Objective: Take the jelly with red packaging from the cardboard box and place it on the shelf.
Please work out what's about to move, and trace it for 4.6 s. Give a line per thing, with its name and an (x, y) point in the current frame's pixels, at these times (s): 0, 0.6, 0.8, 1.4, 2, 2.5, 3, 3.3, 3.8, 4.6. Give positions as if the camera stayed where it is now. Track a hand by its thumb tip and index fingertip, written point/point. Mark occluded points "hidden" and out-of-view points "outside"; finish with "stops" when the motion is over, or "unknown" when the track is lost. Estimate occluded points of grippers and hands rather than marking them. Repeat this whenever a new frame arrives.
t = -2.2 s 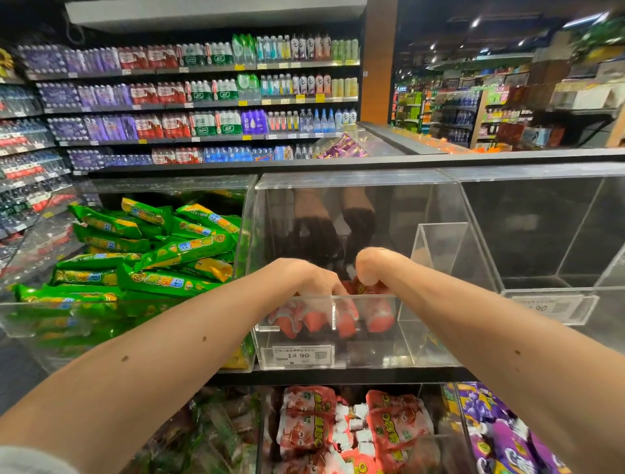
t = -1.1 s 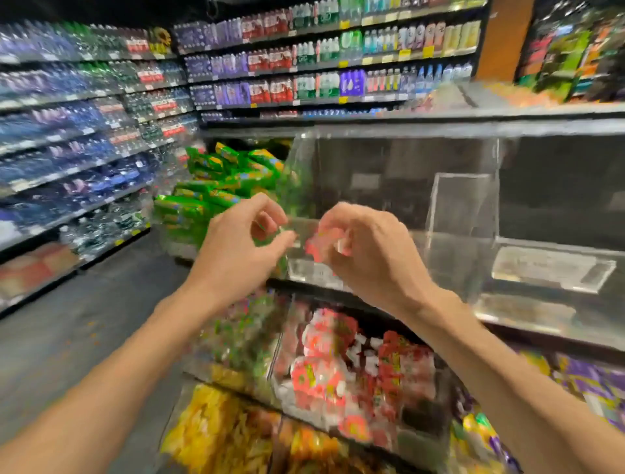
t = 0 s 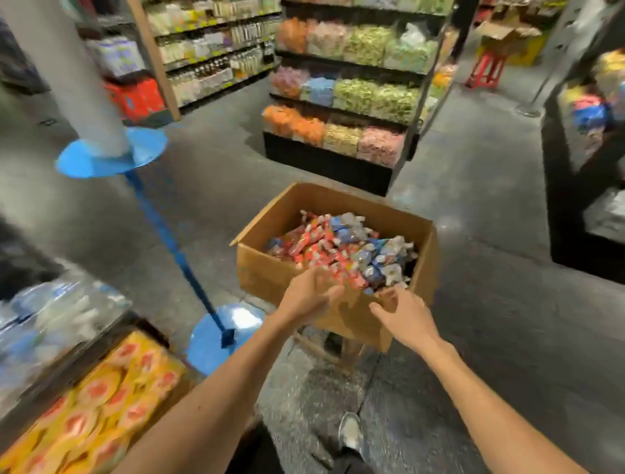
bunch of red jelly pouches: hidden hidden hidden (302, 274) (307, 253) (314, 203) (255, 182) outside hidden hidden
bunch of red jelly pouches: hidden hidden hidden (326, 281) (334, 264) (343, 211) (296, 165) (53, 226) hidden hidden
left hand: (342, 287)/(332, 279) (324, 271)/(321, 261) (309, 279)/(312, 265) (299, 286)/(299, 280) (305, 260)/(304, 258) (312, 211)/(313, 212) (241, 192)/(245, 192) outside unknown
right hand: (370, 303)/(383, 294) (347, 276)/(358, 268) (329, 280)/(345, 265) (328, 293)/(335, 274) (326, 258)/(346, 267) (342, 202)/(336, 207) (298, 154)/(277, 166) (59, 239)/(23, 253) unknown

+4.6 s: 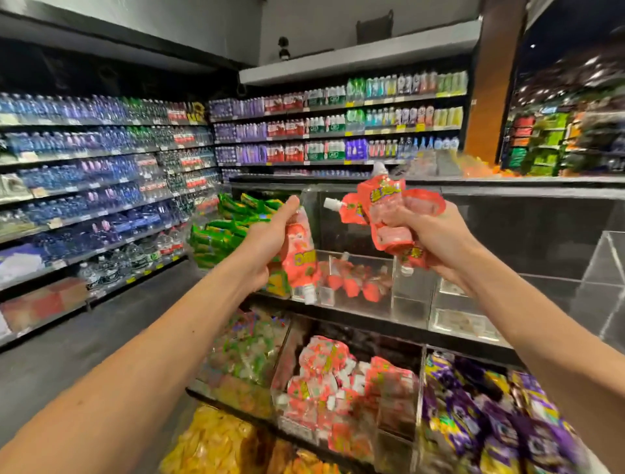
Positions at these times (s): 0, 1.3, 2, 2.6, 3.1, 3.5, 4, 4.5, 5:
bunch of red jelly pouches: (298, 252) (334, 236) (317, 244) (329, 254) (332, 262) stops
bunch of red jelly pouches: (393, 215) (358, 222) (355, 235) (369, 239) (369, 244) (371, 237) (366, 232) (367, 265) (367, 270)
left hand: (300, 197)/(306, 230) (327, 250)/(338, 243) (337, 236)/(346, 234) (340, 254)/(341, 246) (334, 261)/(339, 259) (353, 245)/(364, 224) (360, 242)/(361, 239) (362, 266)/(363, 255) (359, 272)/(364, 258)
right hand: (379, 220)/(379, 212) (333, 217)/(362, 213) (340, 225)/(344, 230) (352, 232)/(374, 234) (350, 234)/(380, 234) (344, 222)/(374, 232) (353, 216)/(379, 211) (372, 256)/(375, 246) (367, 258)/(375, 259)

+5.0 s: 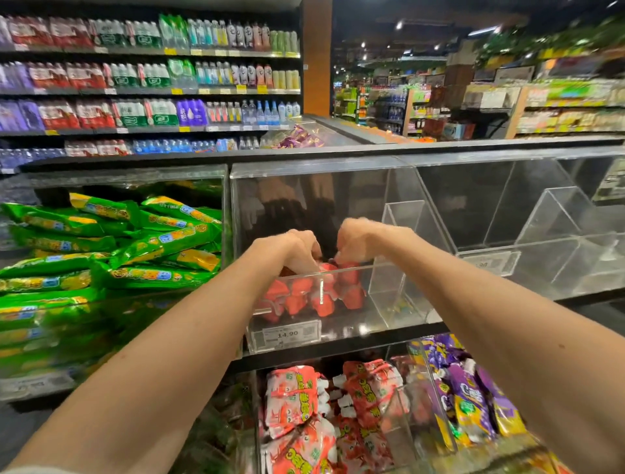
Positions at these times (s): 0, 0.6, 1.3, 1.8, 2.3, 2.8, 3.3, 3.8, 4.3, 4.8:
left hand: (331, 280)/(318, 256) (603, 372)/(568, 321) outside outside outside outside outside outside outside outside
right hand: (338, 259)/(343, 256) outside outside outside outside outside outside outside outside outside

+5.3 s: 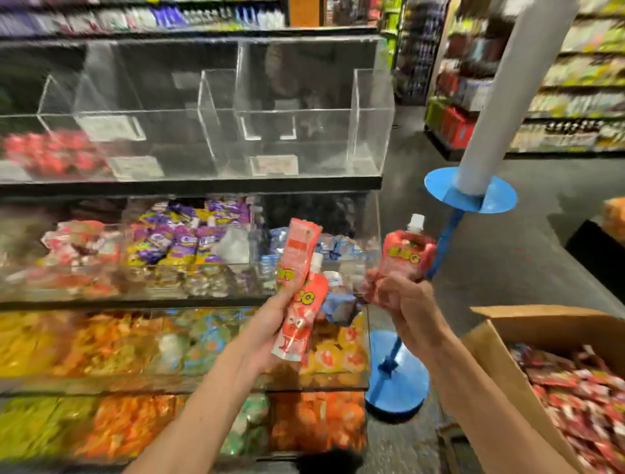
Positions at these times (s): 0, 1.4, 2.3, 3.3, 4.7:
pair of red jelly pouches: (300, 290) (265, 230) (179, 228) outside (18, 94)
dark red jelly pouch: (405, 259) (344, 217) hidden hidden hidden
left hand: (311, 277)/(324, 297) (274, 221)/(279, 232) (192, 224)/(202, 224) outside (34, 119)/(38, 112)
right hand: (374, 286)/(368, 277) (325, 218)/(331, 226) (176, 183)/(186, 205) outside outside/(20, 78)

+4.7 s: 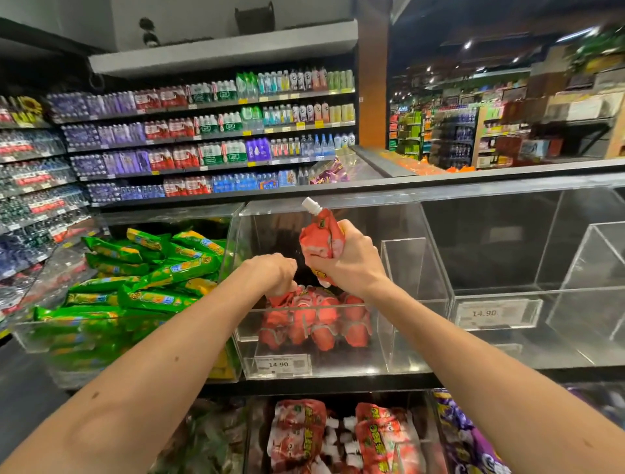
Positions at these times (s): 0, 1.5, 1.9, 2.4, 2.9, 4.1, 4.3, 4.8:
pair of red jelly pouches: (312, 259) (317, 279) (310, 291) (303, 295) (302, 295) hidden hidden hidden
left hand: (297, 280)/(287, 268) (305, 294)/(298, 269) (283, 300)/(304, 272) (287, 291)/(288, 283) (303, 271)/(302, 266) unknown
right hand: (307, 255)/(327, 242) (319, 279)/(352, 249) (326, 295)/(329, 277) (329, 288)/(318, 279) (315, 260)/(314, 255) unknown

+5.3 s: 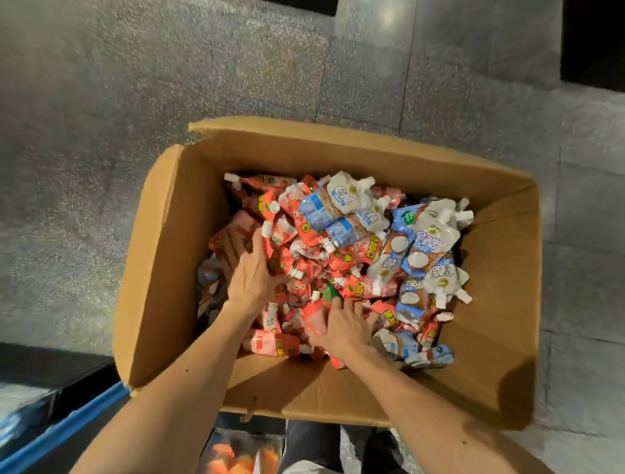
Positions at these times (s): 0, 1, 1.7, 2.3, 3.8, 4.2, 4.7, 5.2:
bunch of red jelly pouches: (260, 249) (263, 248) (314, 261) outside hidden hidden hidden hidden
bunch of red jelly pouches: (320, 319) (320, 305) (396, 301) outside hidden hidden hidden hidden
left hand: (291, 278)/(259, 230) (254, 259)/(257, 244) (302, 293)/(305, 267) outside unknown
right hand: (308, 336)/(335, 304) (300, 312)/(323, 293) (382, 302)/(381, 280) outside unknown

